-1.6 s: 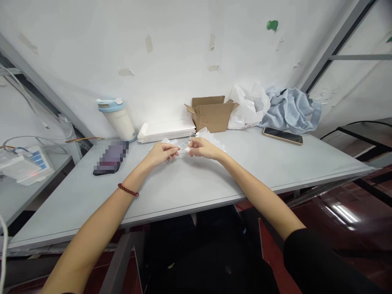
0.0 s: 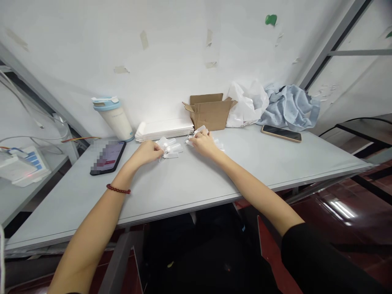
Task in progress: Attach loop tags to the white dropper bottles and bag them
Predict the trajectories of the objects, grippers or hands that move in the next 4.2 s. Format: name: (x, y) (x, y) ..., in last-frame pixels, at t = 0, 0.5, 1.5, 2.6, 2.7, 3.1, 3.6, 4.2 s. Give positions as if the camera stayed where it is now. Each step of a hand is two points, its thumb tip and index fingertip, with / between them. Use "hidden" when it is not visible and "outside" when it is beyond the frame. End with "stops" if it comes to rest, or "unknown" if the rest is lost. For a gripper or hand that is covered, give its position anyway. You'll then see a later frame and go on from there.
small white dropper bottle: hidden (192, 136) (183, 140) (184, 140) (184, 141) (183, 143) (182, 147) (183, 148)
left hand: (163, 153)/(160, 159) (166, 143)/(160, 154) (172, 145)/(174, 148) (175, 146)/(175, 148) (175, 146)/(175, 149) (176, 148)/(176, 151) (178, 152)/(177, 155) (179, 154)/(179, 156)

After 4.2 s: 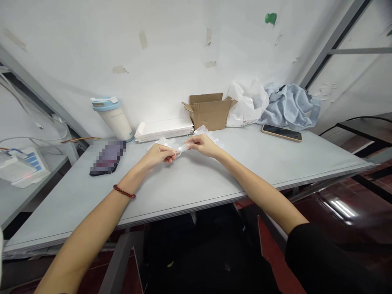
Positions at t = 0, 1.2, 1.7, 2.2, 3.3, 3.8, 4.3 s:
small white dropper bottle: (183, 148) (168, 147) hidden hidden hidden hidden hidden
small white dropper bottle: hidden hidden (189, 136) (185, 141) (182, 144) (182, 147) (183, 149)
left hand: (178, 154)/(179, 156) (161, 150)/(160, 154) (165, 140)/(165, 144) (181, 151)/(178, 156) (179, 148)/(178, 152) (181, 150)/(178, 156) (182, 153)/(179, 158)
right hand: (187, 146)/(184, 147) (190, 147)/(187, 146) (190, 131)/(190, 135) (184, 135)/(188, 142) (183, 138)/(188, 145) (183, 141)/(189, 147) (182, 144)/(188, 149)

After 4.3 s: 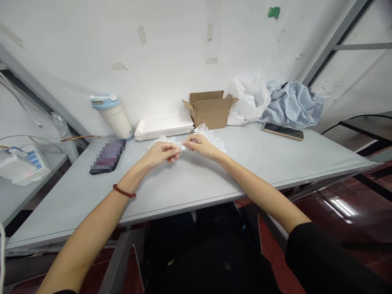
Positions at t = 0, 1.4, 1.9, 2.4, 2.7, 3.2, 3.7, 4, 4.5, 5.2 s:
small white dropper bottle: (183, 148) (182, 153) (179, 157) stops
small white dropper bottle: hidden hidden hidden hidden (202, 145) (185, 142) (185, 144) (185, 147) stops
left hand: (182, 152)/(179, 157) (176, 157)/(171, 163) (169, 161)/(165, 164) (170, 155)/(165, 162) (173, 156)/(169, 162) (178, 146)/(177, 150) (180, 149)/(178, 155) stops
right hand: (181, 143)/(188, 148) (193, 132)/(195, 136) (204, 144)/(198, 140) (207, 146)/(203, 145) (208, 146)/(204, 144) (189, 145)/(186, 146) (189, 144)/(190, 149) (190, 145)/(194, 150) (190, 146)/(193, 151) (185, 148)/(191, 153)

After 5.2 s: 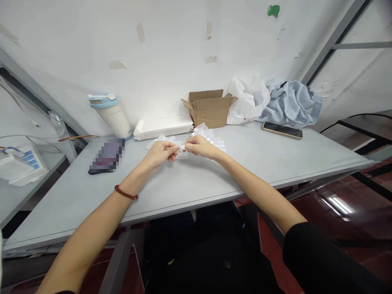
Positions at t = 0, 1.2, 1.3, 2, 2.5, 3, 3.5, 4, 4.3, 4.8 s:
small white dropper bottle: hidden hidden hidden hidden (197, 142) (190, 141) (188, 140) (186, 145) (186, 146) (186, 152)
left hand: (179, 147)/(177, 154) (182, 148)/(177, 154) (182, 148)/(177, 154) (175, 151)/(170, 156) (173, 144)/(167, 156) (174, 143)/(171, 151) (174, 141)/(176, 146) (181, 145)/(178, 153) (181, 146)/(178, 154) (183, 153)/(178, 160)
right hand: (185, 147)/(191, 152) (185, 147)/(192, 151) (185, 146)/(192, 150) (196, 137)/(195, 139) (201, 144)/(198, 143) (191, 143)/(191, 144) (190, 139)/(192, 146) (189, 142)/(195, 148) (188, 143)/(194, 150) (187, 149)/(195, 151)

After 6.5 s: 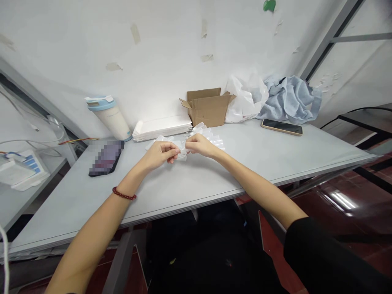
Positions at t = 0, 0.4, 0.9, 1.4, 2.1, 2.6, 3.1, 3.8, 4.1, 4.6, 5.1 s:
small white dropper bottle: (184, 150) (183, 152) (165, 145) hidden hidden hidden hidden hidden hidden hidden hidden
small white dropper bottle: hidden hidden hidden (194, 139) (186, 140) (185, 141) (184, 142) (183, 143) stops
left hand: (183, 151)/(177, 156) (182, 153)/(178, 157) (157, 139)/(157, 144) (158, 138)/(158, 139) (175, 144)/(173, 149) (177, 146)/(176, 150) (177, 146)/(176, 151) (176, 146)/(175, 151) (176, 146)/(176, 150) (177, 148)/(176, 151) (178, 149)/(176, 153)
right hand: (186, 146)/(195, 149) (184, 148)/(192, 152) (206, 133)/(202, 133) (196, 141)/(196, 141) (187, 142)/(185, 141) (187, 143)/(184, 141) (184, 143)/(184, 143) (186, 146)/(184, 144) (184, 146)/(182, 144) (183, 148)/(182, 145) (183, 150)/(183, 146)

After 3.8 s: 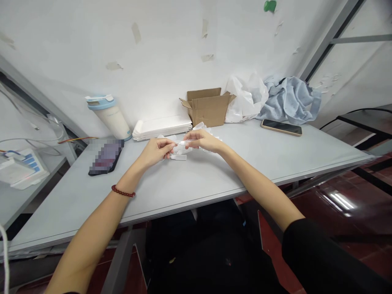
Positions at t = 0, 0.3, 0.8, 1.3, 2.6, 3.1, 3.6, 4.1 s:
small white dropper bottle: (183, 143) (183, 143) (182, 145) (183, 146) (169, 143) hidden hidden hidden
small white dropper bottle: hidden hidden hidden hidden (217, 148) (209, 149) (191, 146) (190, 151)
left hand: (176, 145)/(176, 151) (177, 145)/(176, 149) (178, 147)/(176, 151) (178, 148)/(176, 153) (161, 138)/(162, 137) (164, 137)/(165, 137) (181, 144)/(181, 149) (183, 147)/(181, 152)
right hand: (186, 146)/(184, 144) (184, 145)/(183, 144) (184, 148)/(183, 144) (183, 149)/(183, 145) (214, 144)/(214, 142) (211, 152)/(211, 149) (194, 150)/(193, 150) (194, 153)/(192, 153)

